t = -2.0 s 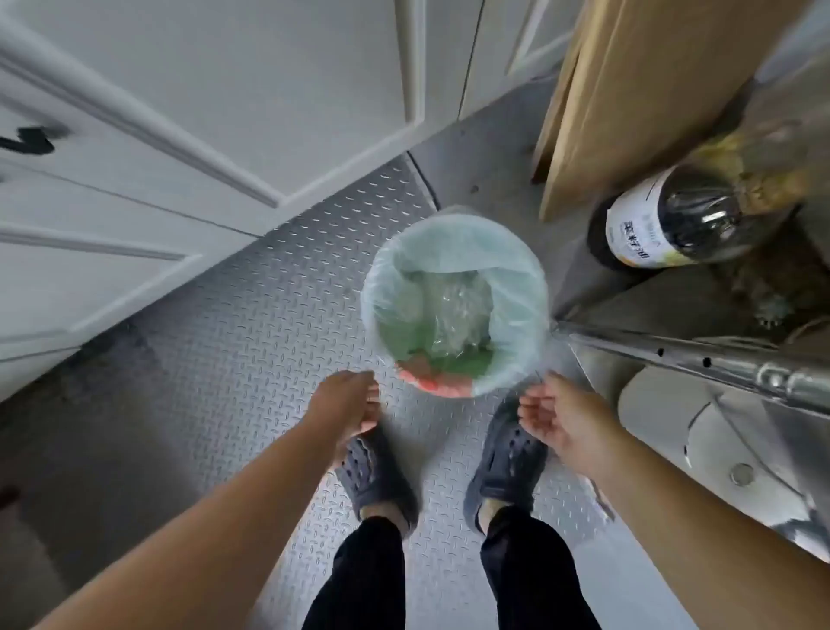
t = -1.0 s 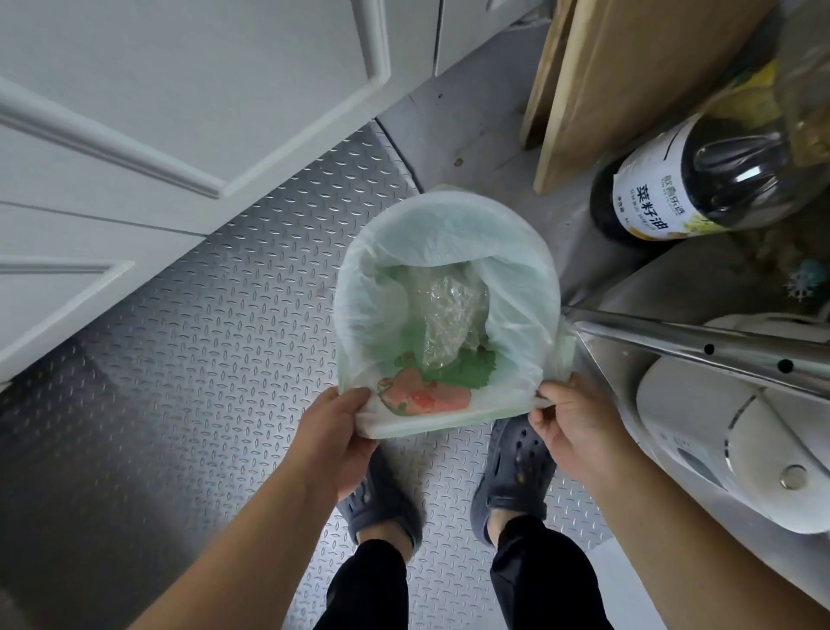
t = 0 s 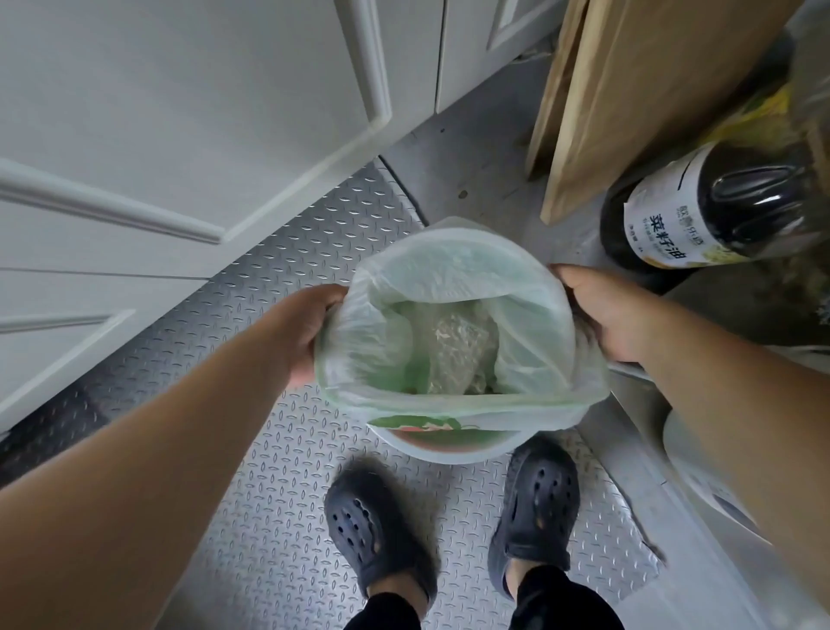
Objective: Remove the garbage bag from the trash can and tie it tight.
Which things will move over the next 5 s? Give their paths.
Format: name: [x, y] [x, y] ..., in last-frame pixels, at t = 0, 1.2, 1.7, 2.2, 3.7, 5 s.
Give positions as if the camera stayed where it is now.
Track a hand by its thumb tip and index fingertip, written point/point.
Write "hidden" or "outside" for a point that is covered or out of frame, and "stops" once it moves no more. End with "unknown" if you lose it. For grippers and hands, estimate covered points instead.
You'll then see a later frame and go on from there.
pale green plastic garbage bag: [459, 335] [453, 358] [456, 340] [456, 329] [420, 317] [434, 338]
left hand: [360, 316]/[376, 314] [302, 406]/[311, 387] [355, 363]/[365, 320] [402, 306]/[395, 272] [338, 275]/[342, 272] [425, 319]/[440, 311]
right hand: [530, 274]/[522, 296] [592, 487]/[597, 497] unknown

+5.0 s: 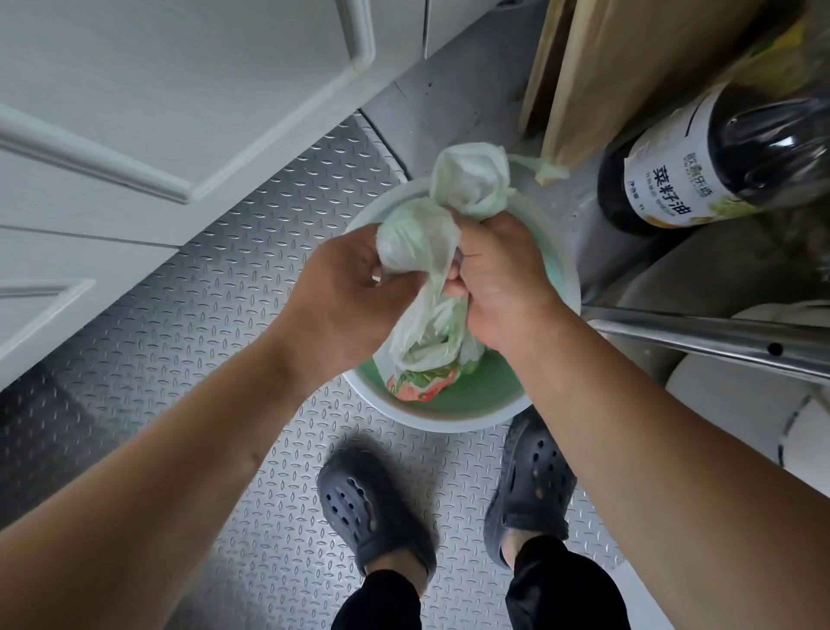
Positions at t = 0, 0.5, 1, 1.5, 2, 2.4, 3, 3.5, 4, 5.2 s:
pale green plastic garbage bag: [431, 292] [437, 300] [443, 301] [440, 298] [452, 295] [463, 289] [462, 330] [456, 337] [447, 340] [440, 321]
left hand: [420, 272]/[437, 263] [432, 223]/[441, 217] [453, 230]/[469, 224] [426, 178]/[413, 173] [480, 317]/[428, 257] [482, 302]/[430, 262] [464, 309]/[476, 302] [430, 301]/[437, 313] [448, 271]/[458, 317] [302, 275]/[303, 302]
right hand: [432, 226]/[442, 237] [405, 264]/[433, 296] [362, 328]/[368, 288] [435, 215]/[399, 261] [464, 215]/[412, 253] [460, 225]/[415, 262] [479, 254]/[460, 272] [472, 310]/[482, 290] [472, 282]/[484, 275] [523, 312]/[561, 339]

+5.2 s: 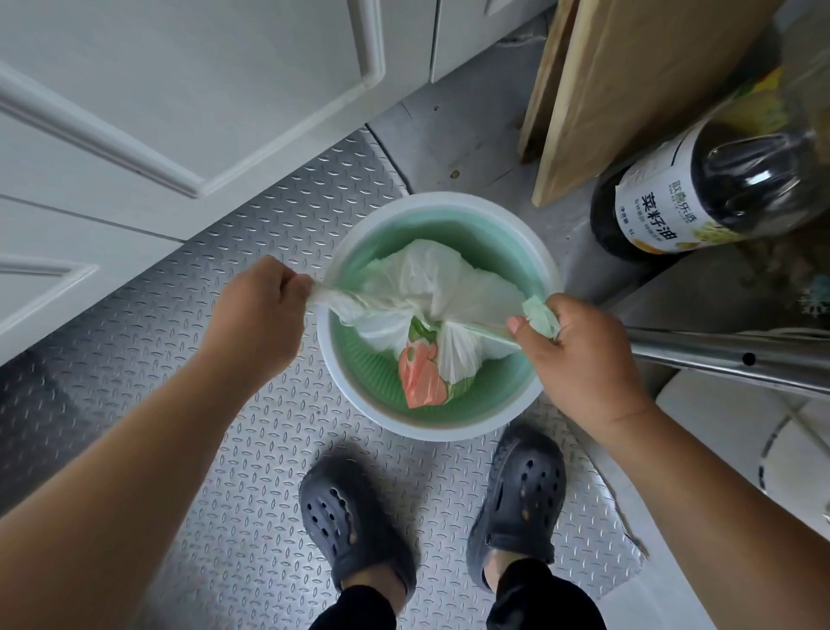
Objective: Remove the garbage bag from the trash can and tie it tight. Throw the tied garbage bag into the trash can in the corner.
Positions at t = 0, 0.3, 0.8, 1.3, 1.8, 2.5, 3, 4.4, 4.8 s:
pale green plastic garbage bag: [431, 318] [420, 310] [408, 329] [400, 336] hidden hidden hidden hidden hidden
left hand: [301, 269]/[300, 296] [332, 230]/[347, 249] [345, 255]/[355, 280] [216, 562]/[208, 581] unknown
right hand: [512, 316]/[547, 344] [439, 289]/[481, 291] [399, 288]/[406, 290] [436, 271]/[445, 253] unknown

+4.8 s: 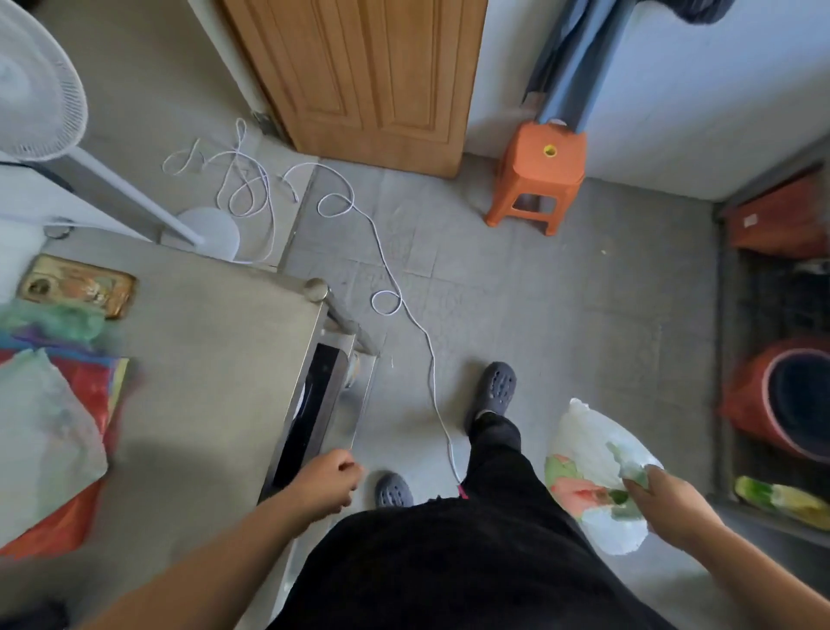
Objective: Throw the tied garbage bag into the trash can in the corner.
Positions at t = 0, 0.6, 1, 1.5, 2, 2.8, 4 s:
pale green plastic garbage bag: [597, 475] [640, 261] [531, 166] [469, 68] [275, 89] [293, 273] [288, 290]
left hand: [357, 471]/[355, 484] [420, 284]/[423, 294] [377, 243]/[390, 251] [289, 178]/[294, 174] [315, 176]/[319, 172] [332, 239]/[342, 240] [347, 237]/[354, 239]
right hand: [628, 480]/[642, 502] [653, 221]/[665, 235] [555, 122]/[568, 131] [422, 36]/[441, 36] [280, 54]/[284, 55] [273, 255]/[276, 251] [288, 244]/[288, 240]

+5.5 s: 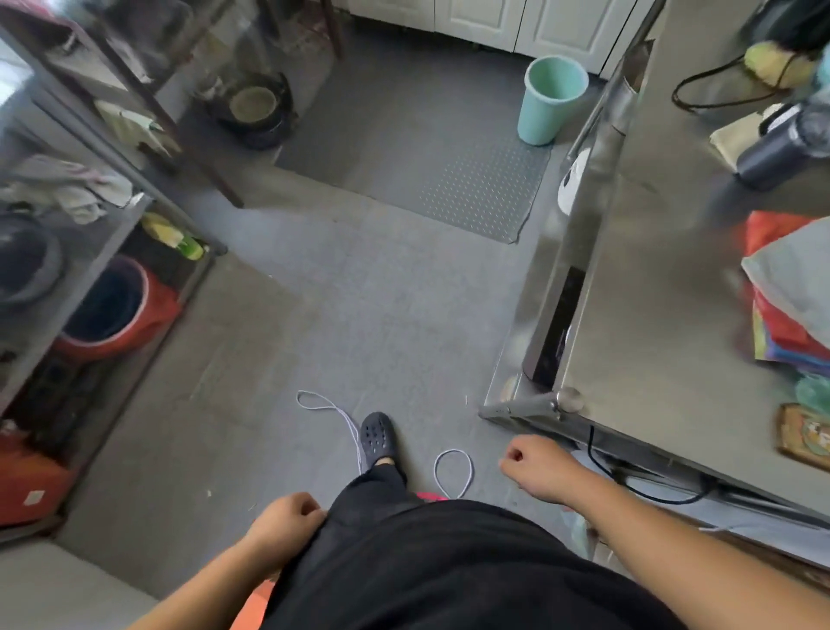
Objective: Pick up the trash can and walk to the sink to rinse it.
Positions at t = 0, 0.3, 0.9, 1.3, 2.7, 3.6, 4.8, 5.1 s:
green trash can with white rim: [551, 99] [551, 99] [551, 99] [551, 99] [551, 99] [547, 97] outside outside
left hand: [321, 514]/[319, 526] [236, 403]/[229, 415] [327, 240]/[320, 244] [374, 125]/[370, 133] [513, 33]/[511, 33] [526, 98]/[525, 102] outside outside
right hand: [503, 465]/[511, 476] [463, 382]/[474, 396] [489, 278]/[504, 274] [530, 130]/[535, 136] [581, 34]/[585, 27] [541, 114]/[540, 115] outside outside

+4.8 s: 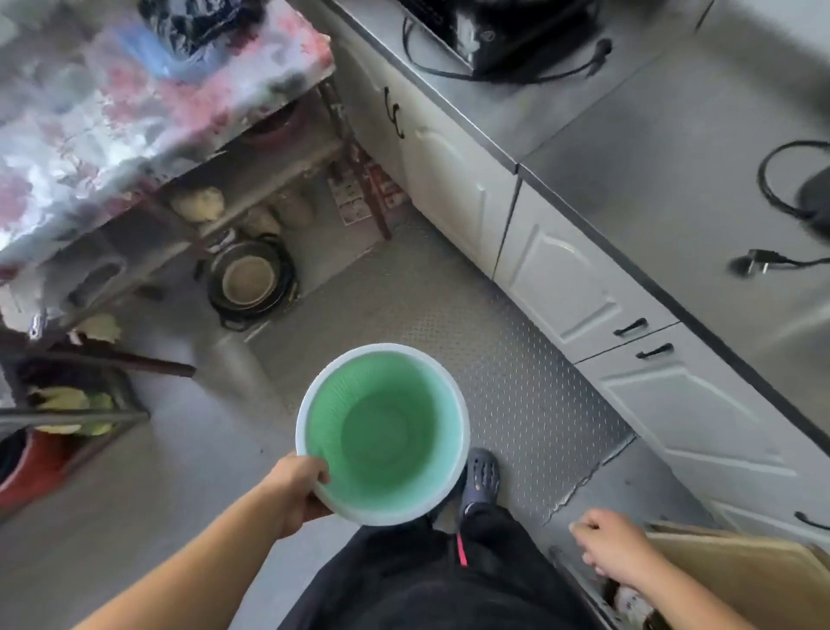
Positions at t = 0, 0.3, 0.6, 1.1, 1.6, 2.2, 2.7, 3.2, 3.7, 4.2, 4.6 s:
green trash can with white rim: [383, 434] [320, 487] [209, 569] outside outside outside outside outside outside outside outside
left hand: [321, 484]/[331, 463] [280, 583]/[288, 558] outside outside outside outside outside outside outside outside outside
right hand: [578, 538]/[590, 552] [578, 514]/[584, 525] [466, 481]/[481, 488] [147, 543]/[169, 538] [98, 481]/[86, 473] outside outside outside outside outside outside

